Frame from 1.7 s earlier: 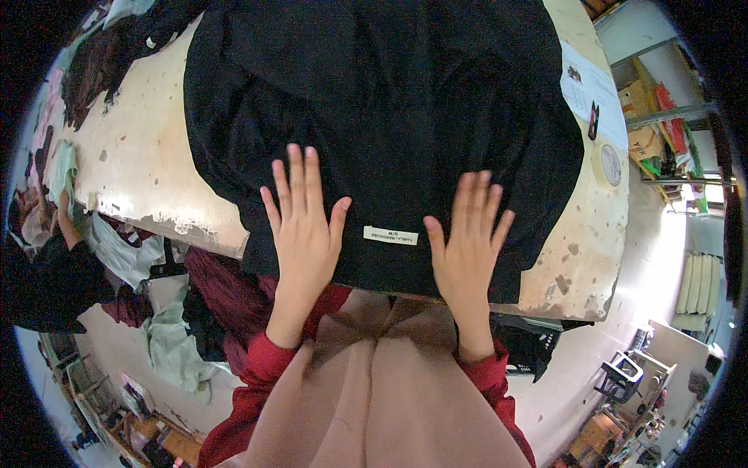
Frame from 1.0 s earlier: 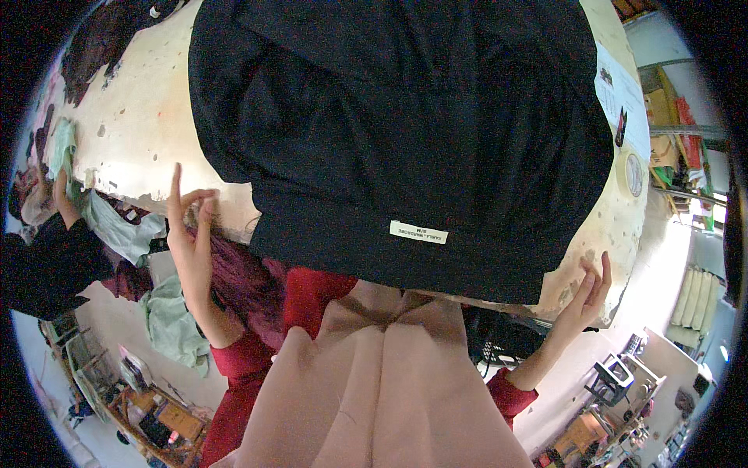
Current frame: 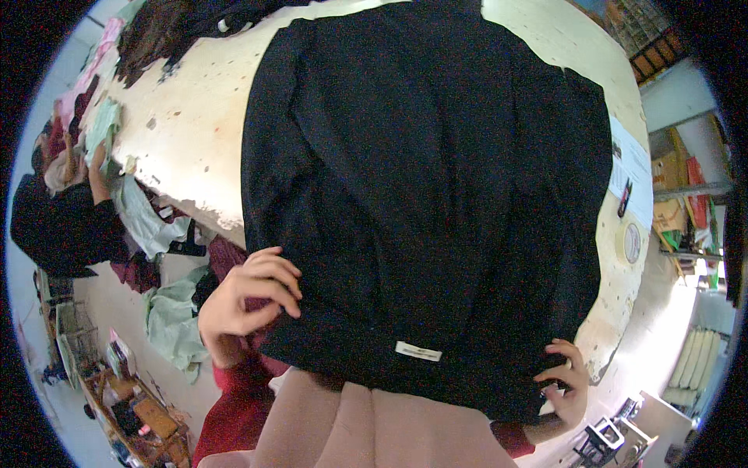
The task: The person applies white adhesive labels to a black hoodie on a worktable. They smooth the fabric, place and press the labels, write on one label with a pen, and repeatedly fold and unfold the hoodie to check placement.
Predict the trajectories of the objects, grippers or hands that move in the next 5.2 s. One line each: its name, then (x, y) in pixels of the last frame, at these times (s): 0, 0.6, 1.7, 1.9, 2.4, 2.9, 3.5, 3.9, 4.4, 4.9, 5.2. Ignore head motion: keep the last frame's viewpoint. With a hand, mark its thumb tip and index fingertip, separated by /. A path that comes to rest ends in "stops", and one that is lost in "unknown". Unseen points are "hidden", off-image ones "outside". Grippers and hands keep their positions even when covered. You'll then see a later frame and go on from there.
black hoodie with white flower print: (427, 187) (414, 156) (429, 168) (437, 170) (452, 171) (460, 172) (463, 171) (466, 173) (456, 166) (432, 170) (415, 142)
left hand: (287, 306)/(296, 306) (282, 194)/(298, 186) (304, 216)/(301, 199) (303, 213)/(299, 194) (297, 208)/(294, 195) (291, 205)/(285, 200) (290, 204)/(285, 200) (290, 204)/(284, 199) (291, 201)/(293, 200) (172, 183)/(189, 167) (254, 203)/(239, 148)
right hand: (541, 387)/(539, 373) (566, 296)/(565, 295) (569, 301)/(566, 302) (569, 302)/(565, 302) (579, 304)/(564, 308) (580, 304)/(562, 306) (582, 306)/(561, 306) (585, 308)/(561, 305) (575, 305)/(562, 304) (470, 375)/(464, 362) (431, 347)/(415, 328)

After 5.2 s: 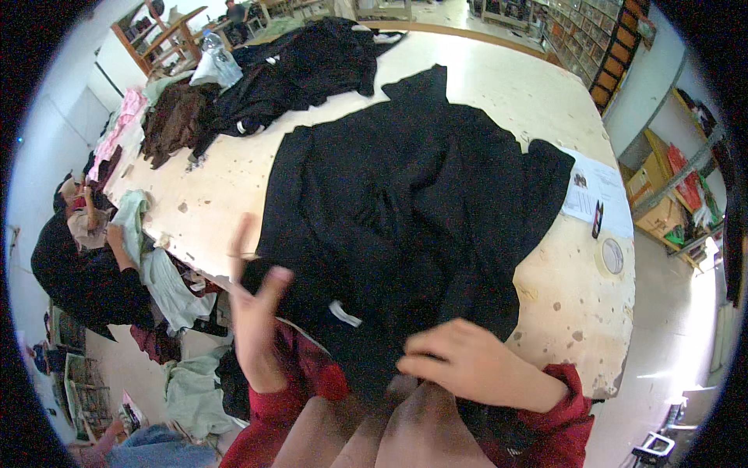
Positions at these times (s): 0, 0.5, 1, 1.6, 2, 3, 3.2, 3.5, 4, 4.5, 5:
black hoodie with white flower print: (397, 222) (421, 190) (415, 207) (425, 191) (450, 240) (429, 201) (398, 198) (385, 166) (423, 243) (432, 261) (443, 256)
left hand: (283, 272)/(270, 234) (399, 299)/(402, 262) (408, 335)/(406, 295) (309, 255)/(308, 233) (272, 107)/(261, 74) (440, 327)/(451, 292) (439, 304)/(446, 290) (345, 206)/(354, 189) (290, 276)/(306, 257) (443, 368)/(450, 362) (442, 329)/(463, 326)
right hand: (422, 371)/(407, 357) (426, 268)/(421, 253) (513, 199)/(510, 186) (493, 295)/(494, 268) (647, 182)/(632, 174) (545, 301)/(582, 238) (488, 312)/(489, 262) (602, 255)/(598, 214) (526, 365)/(524, 353) (518, 370)/(527, 369) (540, 366)/(558, 353)

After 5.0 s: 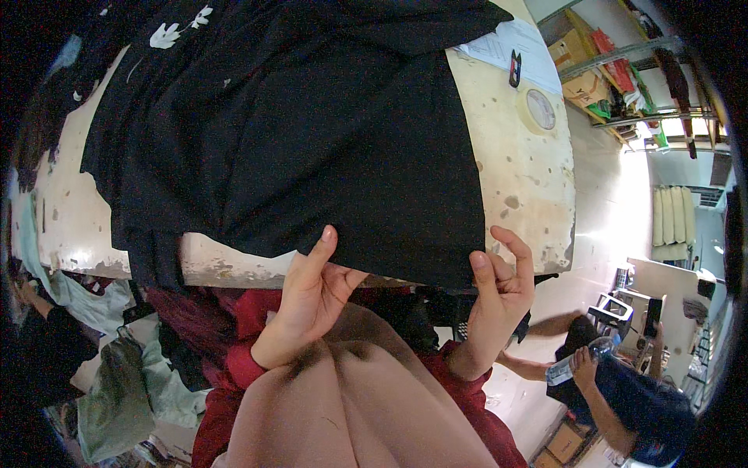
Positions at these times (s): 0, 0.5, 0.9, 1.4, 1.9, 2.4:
black hoodie with white flower print: (298, 129) (286, 129) (282, 125) (258, 123) (249, 121) (232, 130)
left hand: (323, 226)/(354, 214) (272, 216)/(293, 204) (232, 215)/(239, 220) (215, 216)/(227, 238) (263, 243)/(273, 246) (171, 233)/(187, 201)
right hand: (473, 250)/(493, 230) (505, 255)/(531, 232) (529, 250)/(551, 231) (553, 244)/(570, 228) (397, 247)/(421, 217) (422, 232)/(424, 233)

